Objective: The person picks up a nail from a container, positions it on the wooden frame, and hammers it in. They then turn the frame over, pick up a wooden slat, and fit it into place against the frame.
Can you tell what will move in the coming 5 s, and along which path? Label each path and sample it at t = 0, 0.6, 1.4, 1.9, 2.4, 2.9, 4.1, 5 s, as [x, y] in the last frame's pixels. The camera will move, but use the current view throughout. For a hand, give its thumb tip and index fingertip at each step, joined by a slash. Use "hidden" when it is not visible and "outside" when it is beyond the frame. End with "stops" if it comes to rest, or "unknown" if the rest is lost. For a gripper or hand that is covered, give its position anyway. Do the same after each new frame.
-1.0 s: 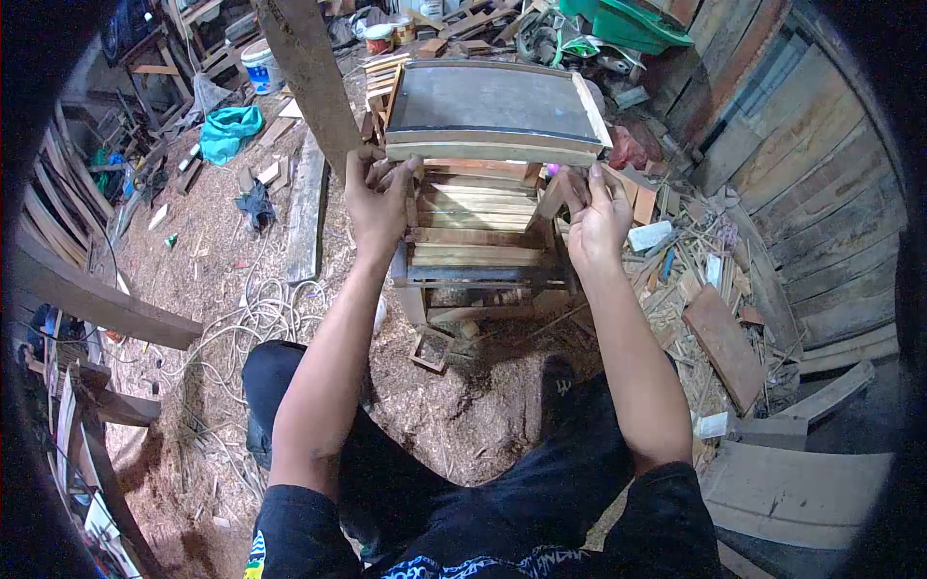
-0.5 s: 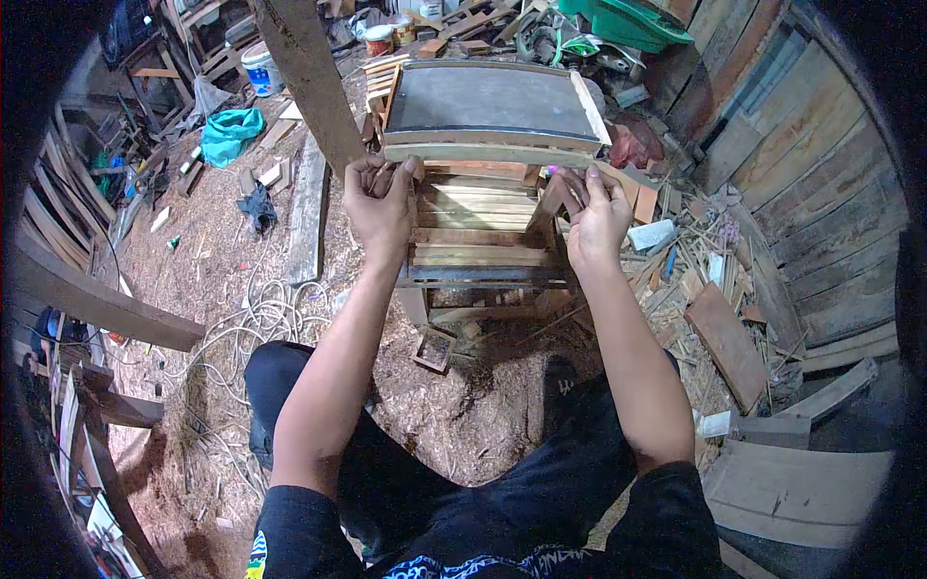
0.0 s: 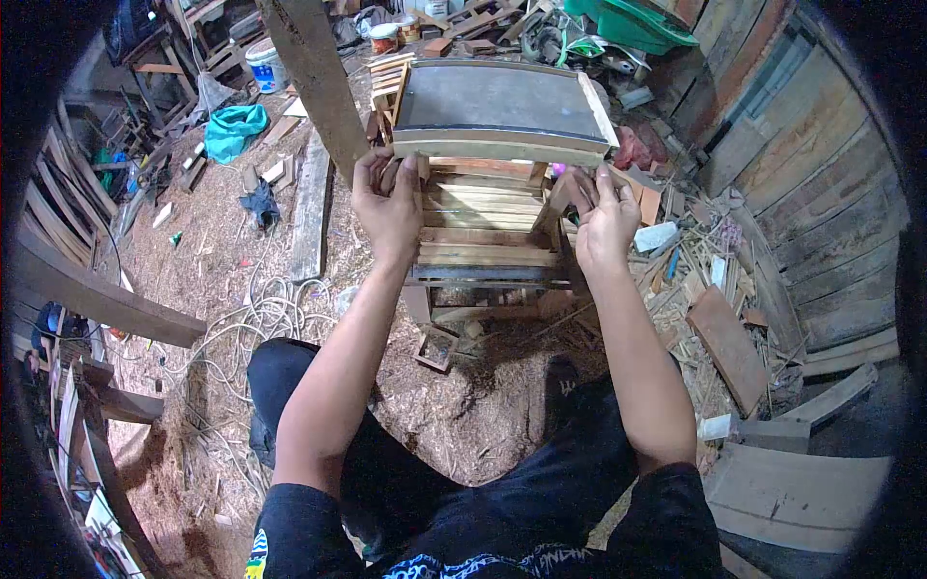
thin pale wooden slat: [498, 149] [497, 148] [497, 150] [502, 169] [506, 189] [499, 184] [498, 158] [500, 172]
left hand: [415, 154]/[395, 147] [410, 154]/[393, 147] [392, 152]/[392, 153] [393, 170]/[387, 164] [403, 199]/[407, 187] [403, 192]/[402, 173] [401, 166]/[395, 151] [397, 163]/[396, 159]
right hand: [606, 166]/[600, 167] [602, 161]/[600, 167] [607, 162]/[597, 168] [605, 170]/[602, 164] [606, 191]/[605, 172] [603, 186]/[603, 174] [598, 169]/[597, 165] [603, 172]/[599, 167]

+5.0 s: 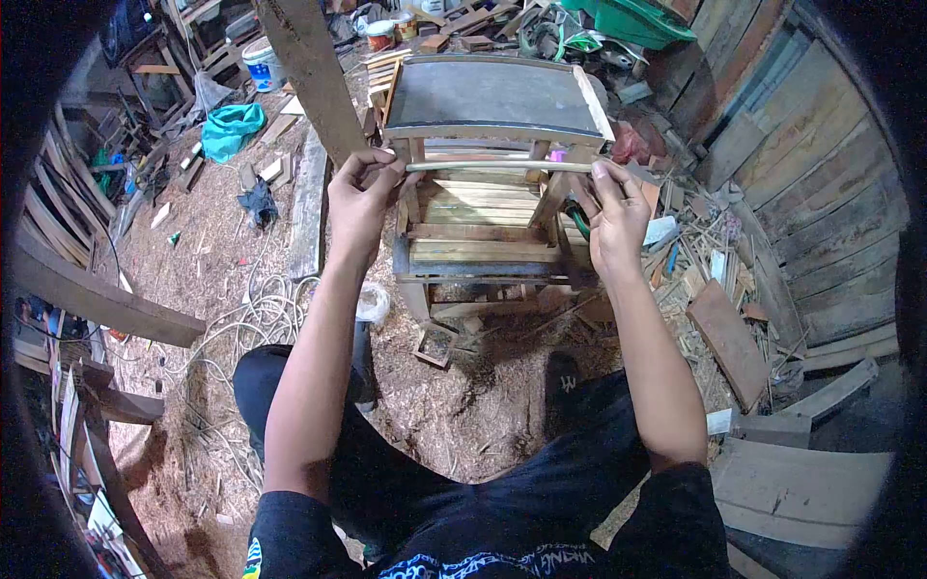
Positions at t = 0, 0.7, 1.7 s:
thin pale wooden slat: [497, 165] [467, 243] [447, 260]
left hand: [393, 158]/[391, 153] [414, 252]/[411, 234] [403, 278]/[399, 262]
right hand: [601, 164]/[597, 160] [594, 211]/[584, 207] [595, 238]/[602, 231]

